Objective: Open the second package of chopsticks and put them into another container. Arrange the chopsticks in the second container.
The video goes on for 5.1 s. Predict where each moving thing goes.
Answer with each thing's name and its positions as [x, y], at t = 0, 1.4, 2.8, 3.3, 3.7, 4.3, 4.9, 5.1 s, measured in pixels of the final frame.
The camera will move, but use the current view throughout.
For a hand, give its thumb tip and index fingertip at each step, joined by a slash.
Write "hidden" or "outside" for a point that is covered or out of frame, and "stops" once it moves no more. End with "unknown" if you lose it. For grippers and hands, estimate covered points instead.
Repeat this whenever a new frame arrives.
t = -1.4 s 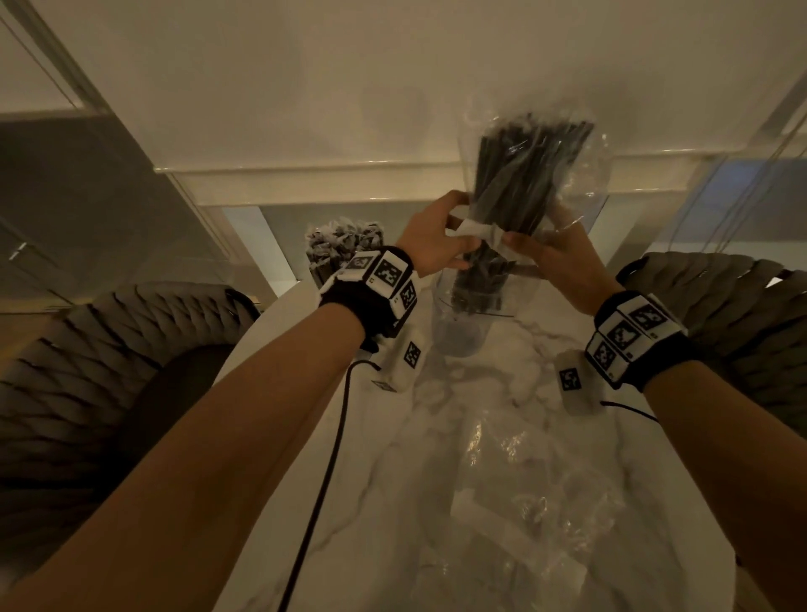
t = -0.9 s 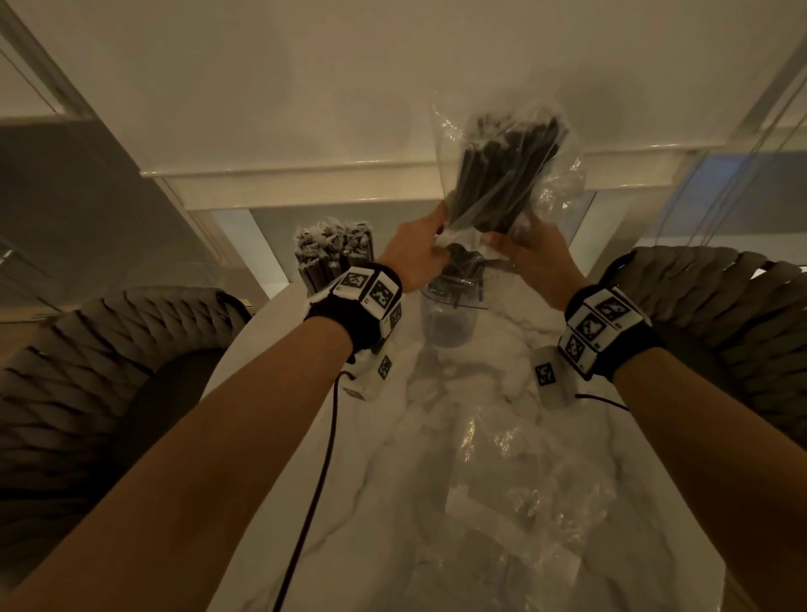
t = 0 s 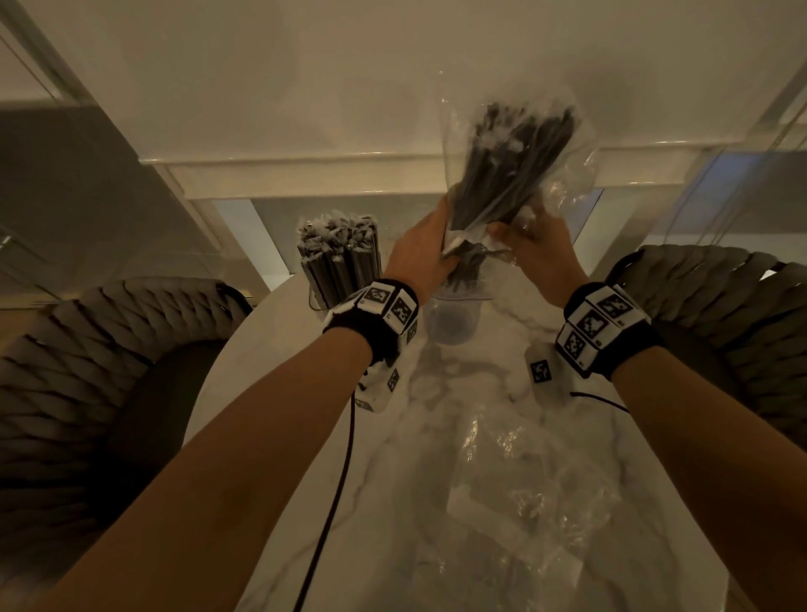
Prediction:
bundle of wrapped black chopsticks: [498, 189] [466, 278] [466, 278] [473, 260] [467, 269] stops
clear plastic bag with dark seal line: [514, 174] [503, 169] [437, 490] stops
left hand: [460, 254]/[454, 186] [443, 118]/[441, 128] [406, 359]/[397, 329] [509, 294]/[439, 247] [471, 260]/[459, 243] [425, 276]/[423, 263] [445, 261]/[449, 258] [437, 276]/[431, 266]
right hand: [488, 225]/[498, 210] [601, 171]/[583, 169] [565, 396]/[571, 406] [490, 274]/[499, 235] [487, 264]/[497, 212] [531, 259]/[523, 237] [485, 258]/[479, 265] [504, 272]/[495, 250]

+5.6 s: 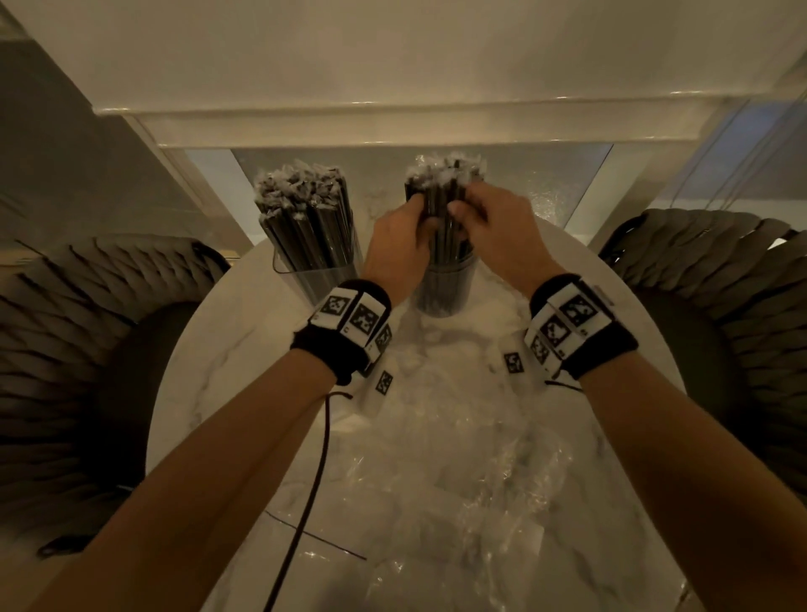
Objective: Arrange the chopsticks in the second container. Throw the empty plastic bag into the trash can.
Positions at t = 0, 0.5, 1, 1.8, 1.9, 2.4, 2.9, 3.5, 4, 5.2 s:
left hand: [430, 215]/[433, 211] [422, 243]/[418, 233] [445, 216]/[442, 226] [468, 260]/[401, 172] [481, 251]/[414, 170] [441, 223]/[444, 166] [412, 233]/[408, 175] [437, 218]/[430, 210] [432, 242]/[396, 201] [456, 195]/[420, 121]
right hand: [456, 199]/[460, 211] [483, 238]/[470, 222] [456, 199]/[460, 213] [461, 238]/[474, 207] [456, 218]/[462, 202] [473, 214]/[465, 200] [505, 226]/[492, 187] [471, 208]/[460, 202] [487, 241]/[486, 189] [528, 205]/[534, 148]

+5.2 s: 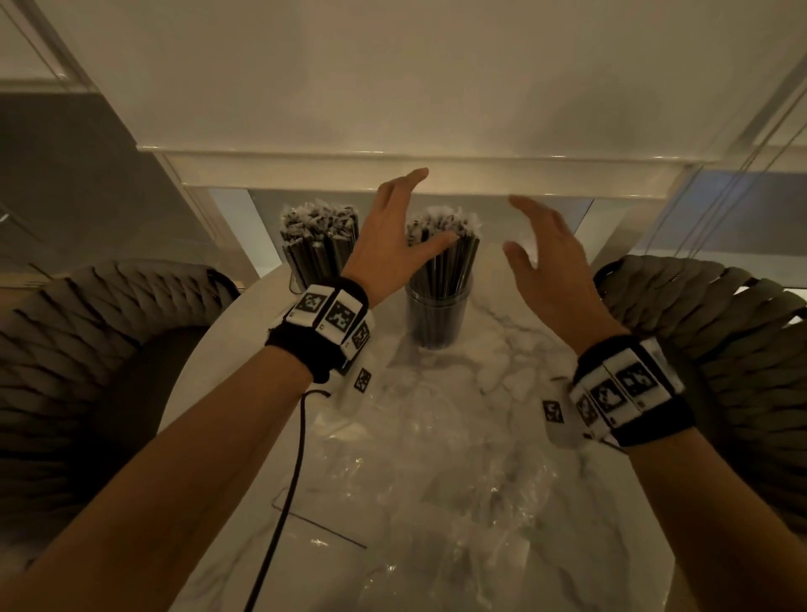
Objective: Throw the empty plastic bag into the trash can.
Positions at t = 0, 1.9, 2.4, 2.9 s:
clear plastic bag with dark seal line: [397, 464] [375, 462] [367, 458] [767, 546]
clear plastic bag with white strip: [482, 520] [393, 501] [375, 471] [760, 529]
left hand: [451, 231]/[424, 173] [382, 573]/[363, 432] [338, 472]/[359, 437] [782, 583]/[747, 481]
right hand: [511, 241]/[516, 197] [370, 487]/[363, 477] [396, 448]/[440, 388] outside

